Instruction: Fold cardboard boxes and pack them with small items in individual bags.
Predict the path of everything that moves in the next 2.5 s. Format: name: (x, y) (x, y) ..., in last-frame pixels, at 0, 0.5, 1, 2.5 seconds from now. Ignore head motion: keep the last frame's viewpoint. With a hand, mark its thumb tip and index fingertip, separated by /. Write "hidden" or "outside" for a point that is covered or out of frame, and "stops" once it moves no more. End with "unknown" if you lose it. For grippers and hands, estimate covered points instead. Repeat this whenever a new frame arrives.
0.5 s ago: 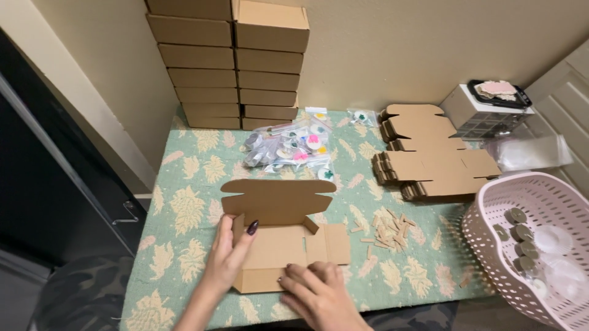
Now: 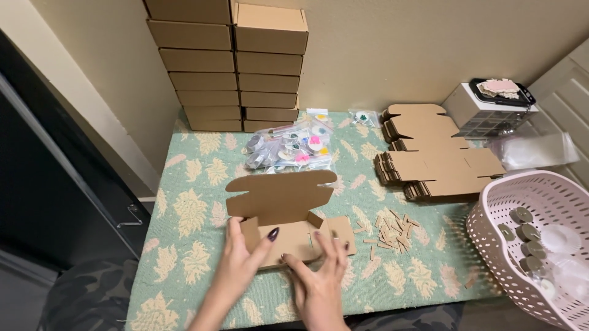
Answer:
left hand: (272, 236)/(248, 218) (269, 227)/(254, 211) (268, 235)/(251, 217) (260, 239)/(231, 216)
right hand: (289, 275)/(287, 262) (292, 270)/(315, 246) (266, 276)/(281, 245) (293, 275)/(307, 247)

